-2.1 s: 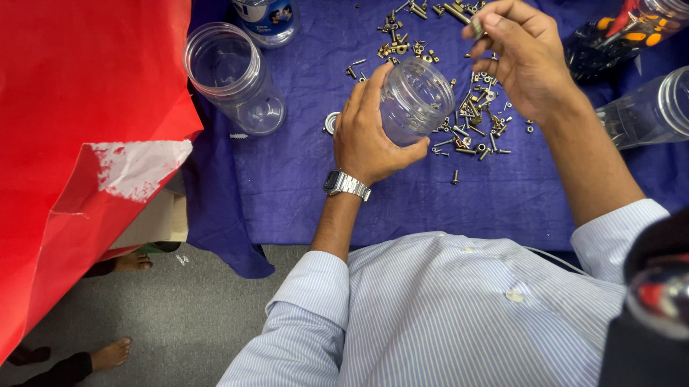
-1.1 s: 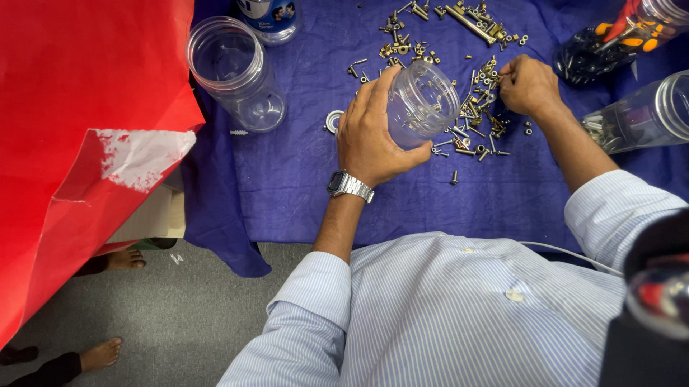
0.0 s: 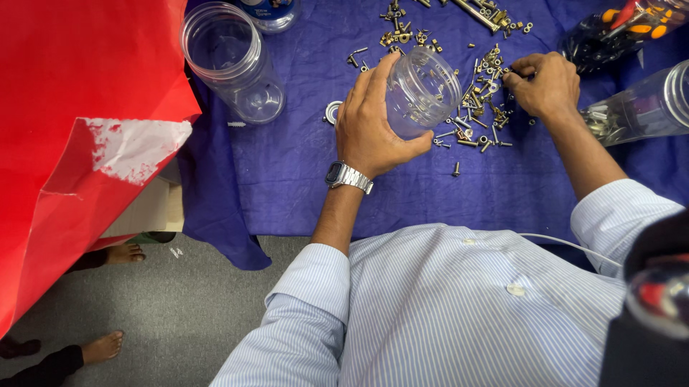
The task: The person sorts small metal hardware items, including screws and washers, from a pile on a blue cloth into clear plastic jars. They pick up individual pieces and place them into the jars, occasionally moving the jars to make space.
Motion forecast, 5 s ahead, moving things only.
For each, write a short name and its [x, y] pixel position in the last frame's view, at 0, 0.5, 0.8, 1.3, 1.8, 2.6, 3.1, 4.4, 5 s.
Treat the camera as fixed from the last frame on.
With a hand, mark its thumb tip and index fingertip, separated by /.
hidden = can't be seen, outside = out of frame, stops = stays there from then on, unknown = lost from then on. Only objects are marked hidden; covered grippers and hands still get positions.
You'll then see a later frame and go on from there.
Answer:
clear plastic jar with a few screws: [421, 94] [420, 94] [419, 94] [420, 94] [420, 97] [419, 94] [415, 93] [424, 91] [412, 81]
left hand: [427, 131]/[394, 54] [426, 130]/[393, 54] [426, 131]/[393, 55] [427, 131]/[392, 54] [427, 134]/[394, 56] [426, 133]/[393, 54] [423, 131]/[388, 53] [431, 129]/[396, 51] [426, 120]/[380, 44]
right hand: [510, 79]/[519, 67] [508, 84]/[513, 75] [499, 83]/[502, 70] [494, 80]/[499, 76] [496, 76]/[507, 77] [505, 50]/[508, 42] [515, 41]/[522, 41] [460, 69]/[456, 70] [441, 39]/[443, 27]

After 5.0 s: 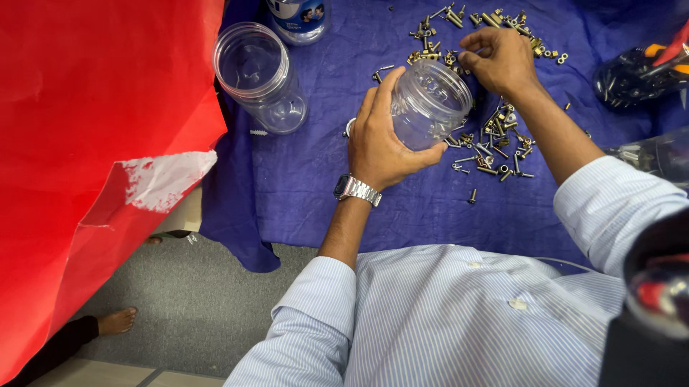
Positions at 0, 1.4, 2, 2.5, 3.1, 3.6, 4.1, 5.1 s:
small metal screw: hidden hidden [477, 96] [495, 72] [491, 63] hidden hidden hidden
right hand: [463, 57]/[466, 44] [465, 76]/[465, 60] [483, 81]/[483, 75] [496, 68]/[498, 59] [486, 76]/[487, 74] [474, 116]/[472, 100] [505, 72]/[500, 60] [477, 127]/[483, 119]

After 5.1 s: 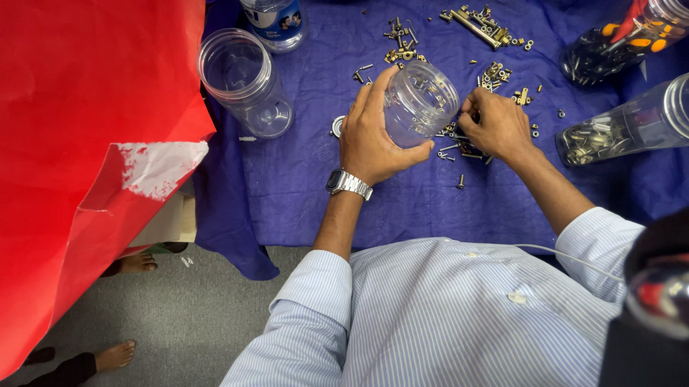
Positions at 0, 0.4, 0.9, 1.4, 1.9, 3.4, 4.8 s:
right hand: [464, 118]/[468, 110] [464, 118]/[466, 110] [465, 125]/[470, 108] [457, 68]/[444, 64] [483, 123]/[485, 108] [482, 63]/[480, 56] [428, 123]/[428, 104]

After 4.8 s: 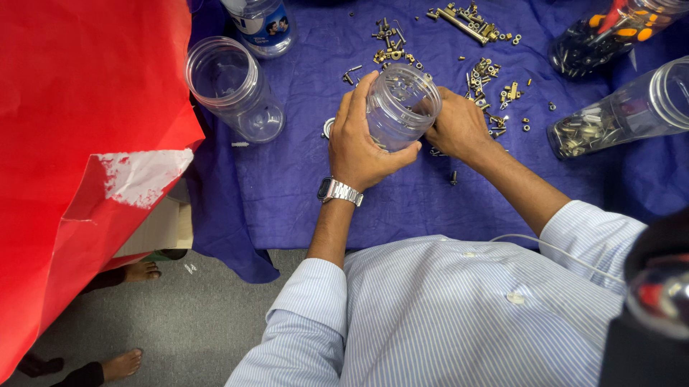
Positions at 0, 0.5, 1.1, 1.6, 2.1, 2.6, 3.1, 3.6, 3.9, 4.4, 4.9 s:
right hand: [421, 122]/[421, 103] [418, 123]/[422, 107] [449, 114]/[447, 100] [441, 99]/[445, 99] [447, 72]/[437, 73] [489, 104]/[500, 90] [486, 92]/[494, 87] [475, 90]/[478, 77] [479, 93]/[486, 87] [462, 71]/[459, 63] [472, 41]/[480, 25]

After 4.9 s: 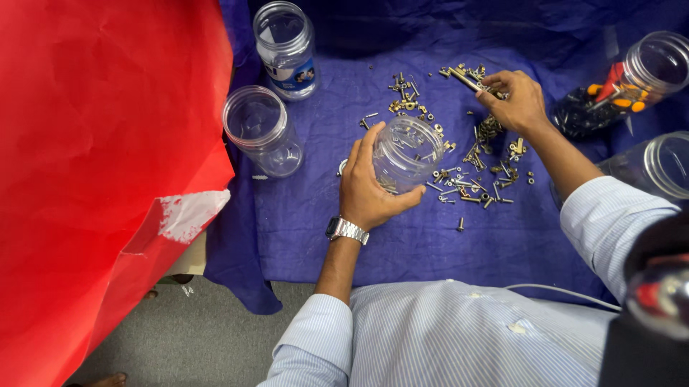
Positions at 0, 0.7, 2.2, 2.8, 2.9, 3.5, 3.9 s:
clear plastic jar with a few screws: [406, 156] [408, 152] [379, 182] stops
pile of screws, nuts and washers: [479, 161] [479, 161] [444, 141] [444, 145] [447, 147] [455, 160] [463, 167]
left hand: [420, 189]/[381, 123] [423, 185]/[384, 121] [373, 76]/[382, 44] [380, 92]/[379, 50] [388, 88]/[376, 50] [429, 108]/[444, 76] [426, 117]/[435, 82]
right hand: [478, 96]/[486, 82] [460, 88]/[469, 93] [406, 88]/[401, 77] [394, 99]/[395, 89] [406, 117]/[410, 112] [440, 90]/[450, 83] [445, 145]/[455, 146]

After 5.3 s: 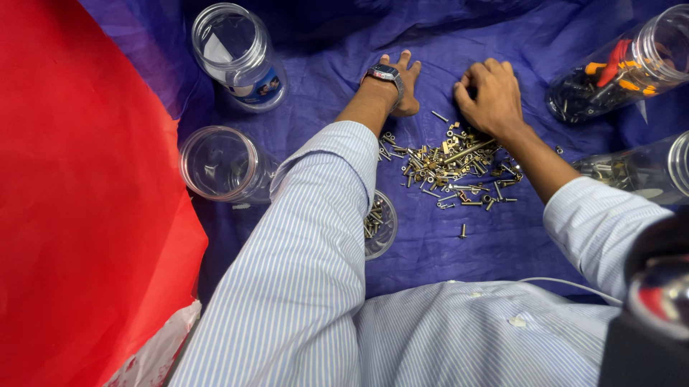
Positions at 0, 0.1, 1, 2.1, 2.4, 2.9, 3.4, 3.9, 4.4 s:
clear plastic jar with a few screws: [368, 224] [368, 224] [368, 224] [366, 213] [368, 207] [373, 202] [371, 198] [372, 199] [378, 194]
pile of screws, nuts and washers: [450, 163] [449, 162] [452, 174] [462, 231] stops
left hand: [402, 106]/[423, 62] [404, 107]/[429, 65] [401, 107]/[427, 64] [387, 256]/[353, 165] [384, 247]/[350, 180] [385, 244]/[355, 176] [383, 239]/[353, 173] stops
right hand: [458, 87]/[468, 86] [468, 104]/[478, 106] [451, 152]/[457, 152] [430, 153]/[430, 139] [432, 145]/[441, 139] [438, 150]/[436, 134] [454, 144]/[456, 137] [447, 117]/[437, 113] [404, 167]/[404, 147]

